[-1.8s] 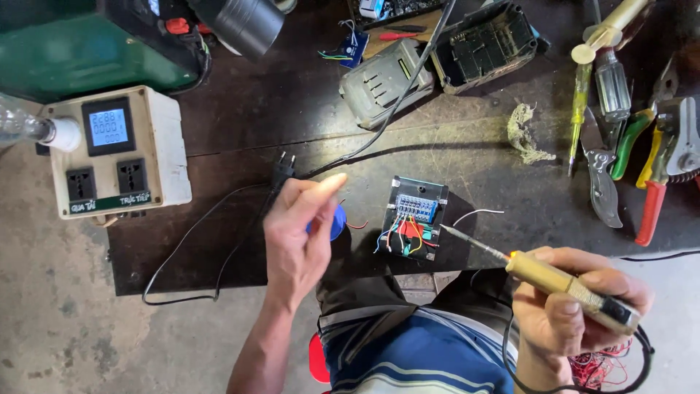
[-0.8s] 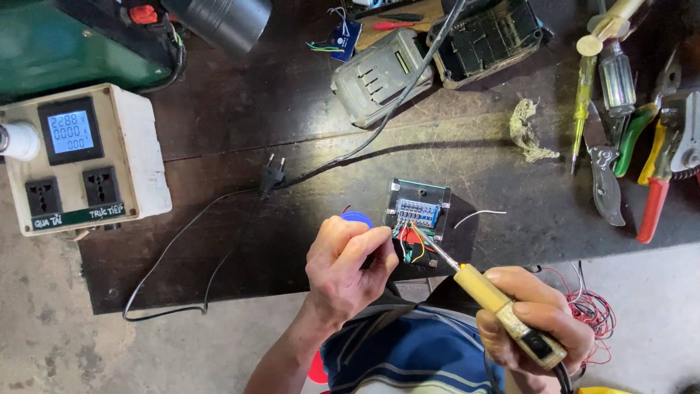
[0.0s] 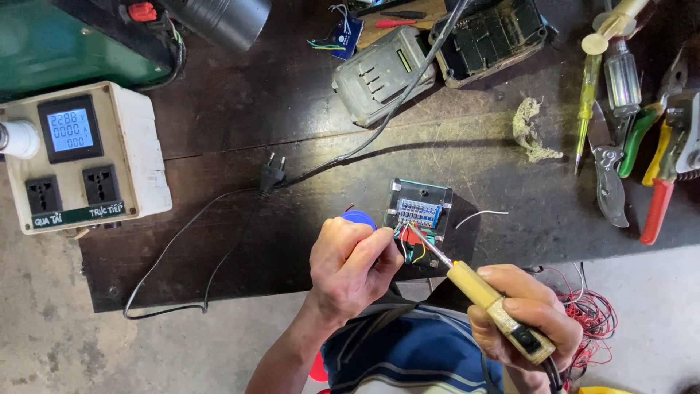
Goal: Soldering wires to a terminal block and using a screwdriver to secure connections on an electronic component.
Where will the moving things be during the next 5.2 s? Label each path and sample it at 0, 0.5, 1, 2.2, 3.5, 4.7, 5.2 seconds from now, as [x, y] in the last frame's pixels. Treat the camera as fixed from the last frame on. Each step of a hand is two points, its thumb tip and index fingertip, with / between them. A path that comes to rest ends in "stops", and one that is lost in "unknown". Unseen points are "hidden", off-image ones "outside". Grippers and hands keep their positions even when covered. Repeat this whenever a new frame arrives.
yellow-handled soldering iron: [477, 290] [478, 288] [479, 287] [479, 287] [489, 291] [603, 218] [601, 215]
left hand: [383, 232]/[390, 238] [385, 232]/[391, 238] [387, 232]/[392, 239] [414, 250]/[395, 242] [412, 233]/[406, 237] [408, 227]/[405, 231] [408, 229]/[405, 232]
right hand: [482, 321]/[515, 308] [483, 315]/[517, 306] [479, 316]/[519, 304] [480, 316]/[518, 302] [490, 319]/[529, 306] [634, 225]/[634, 219] [634, 221]/[630, 215]

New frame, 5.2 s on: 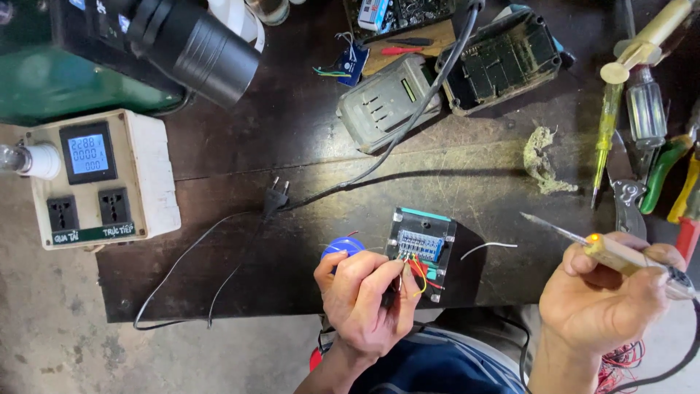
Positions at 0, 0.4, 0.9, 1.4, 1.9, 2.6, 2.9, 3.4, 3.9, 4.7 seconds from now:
yellow-handled soldering iron: [618, 256] [616, 254] [612, 258] [612, 258] [608, 259] [607, 260] [606, 260] [605, 261] stops
left hand: [405, 267]/[401, 269] [398, 298]/[390, 281] [423, 319]/[411, 306] [371, 320]/[366, 308] [386, 341]/[380, 329] [419, 331]/[412, 322] [436, 328]/[432, 323] [414, 316]/[406, 309] [391, 272]/[395, 272] [400, 291]/[395, 280]
right hand: [654, 267]/[651, 258] [648, 263]/[652, 256] [649, 269]/[656, 262] [647, 270]/[657, 260] [643, 269]/[656, 260] [643, 272]/[653, 261] [642, 272]/[653, 263] [642, 273]/[653, 263] [641, 272]/[653, 263] [636, 270]/[652, 260]

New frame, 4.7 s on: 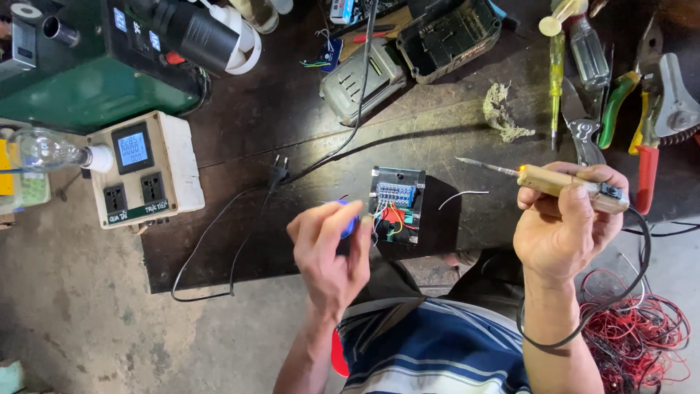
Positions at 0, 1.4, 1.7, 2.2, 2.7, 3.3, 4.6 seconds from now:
left hand: [368, 218]/[364, 208] [398, 223]/[397, 222] [386, 208]/[386, 212] [389, 206]/[388, 211] [372, 181]/[373, 185] [372, 178]/[377, 183] [360, 189]/[369, 182]

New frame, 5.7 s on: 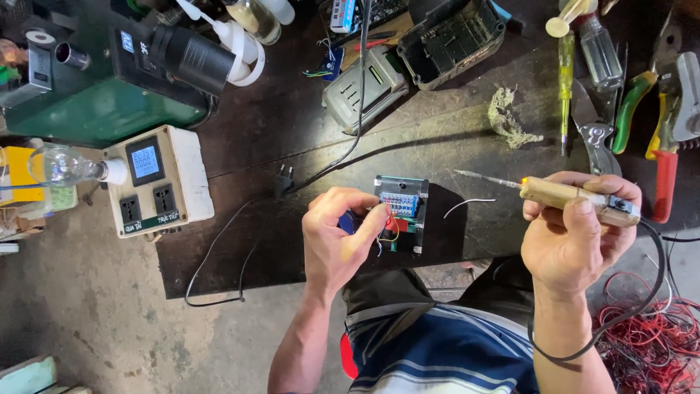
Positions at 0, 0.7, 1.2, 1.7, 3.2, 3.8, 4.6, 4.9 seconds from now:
yellow-handled soldering iron: [553, 194] [553, 196] [552, 196] [552, 195] [483, 254] [464, 254] [437, 272] [437, 260]
left hand: [382, 209]/[380, 215] [376, 204]/[378, 209] [375, 202]/[379, 210] [375, 207]/[377, 212] [390, 232]/[386, 225] [389, 231]/[386, 224] stops
right hand: [581, 199]/[596, 190] [582, 201]/[598, 191] [579, 200]/[597, 190] [581, 200]/[597, 188] [488, 267]/[521, 254] [466, 275]/[489, 262] [432, 291]/[452, 281] [433, 284]/[457, 268]

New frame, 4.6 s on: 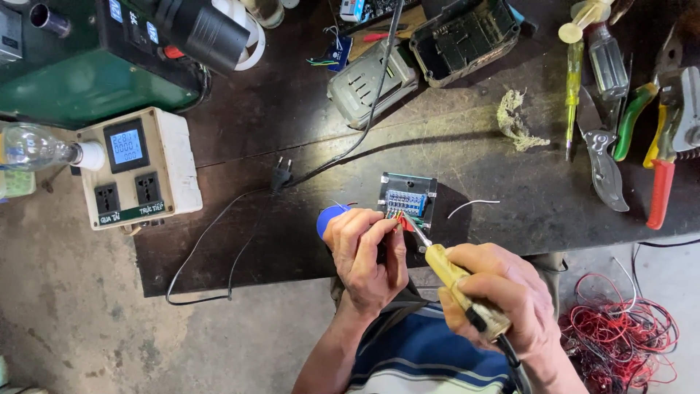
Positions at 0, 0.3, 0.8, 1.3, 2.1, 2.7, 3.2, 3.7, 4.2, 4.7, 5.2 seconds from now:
yellow-handled soldering iron: [453, 274] [451, 261] [461, 236] [605, 254] [594, 200] [590, 201] [587, 209] stops
blue solder spool: [329, 221] [329, 221] [329, 221] [339, 226] [285, 230] stops
left hand: [396, 229]/[394, 222] [395, 227]/[392, 221] [393, 228]/[391, 222] [339, 250]/[319, 227] [289, 233]/[259, 221] [305, 228]/[274, 217] [398, 235]/[389, 222] [402, 227]/[409, 227] [410, 239]/[393, 215] [388, 237]/[378, 225] [380, 254]/[371, 232]
right hand: [446, 293]/[471, 283] [447, 286]/[472, 269] [456, 250]/[474, 225] [655, 277]/[666, 250] [614, 206]/[623, 197] [617, 206]/[630, 204] [616, 215]/[626, 206] stops

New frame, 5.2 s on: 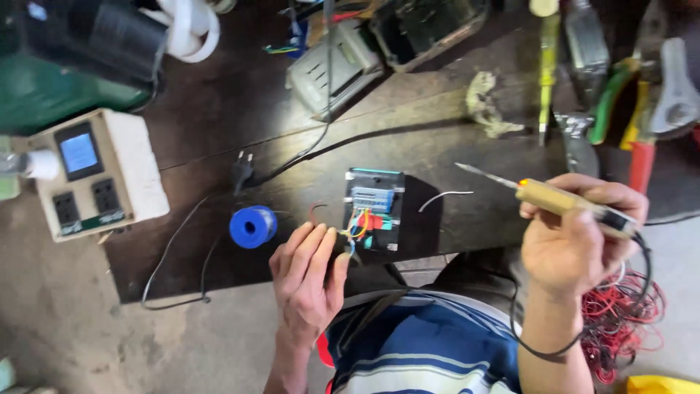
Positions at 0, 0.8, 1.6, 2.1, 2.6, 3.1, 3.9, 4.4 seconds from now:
yellow-handled soldering iron: [550, 199] [558, 203] [568, 203] [524, 219] [539, 203] [532, 294] [480, 302] [477, 302]
short white wire: [443, 194] [452, 191] [465, 238] [483, 235] [493, 272] [440, 287] [445, 303] [447, 311]
left hand: [343, 255]/[333, 233] [449, 233]/[453, 206] [471, 268]/[471, 248] [484, 252]/[493, 247] [488, 290]/[489, 292] [438, 307]/[440, 316] [439, 319]/[436, 328] [435, 330]/[432, 342]
right hand: [578, 210]/[594, 197] [588, 215]/[602, 204] [538, 237]/[576, 233] [489, 242]/[529, 245] [508, 225]/[545, 238] [498, 311]/[547, 330] [469, 336]/[496, 343] [473, 349]/[487, 345]

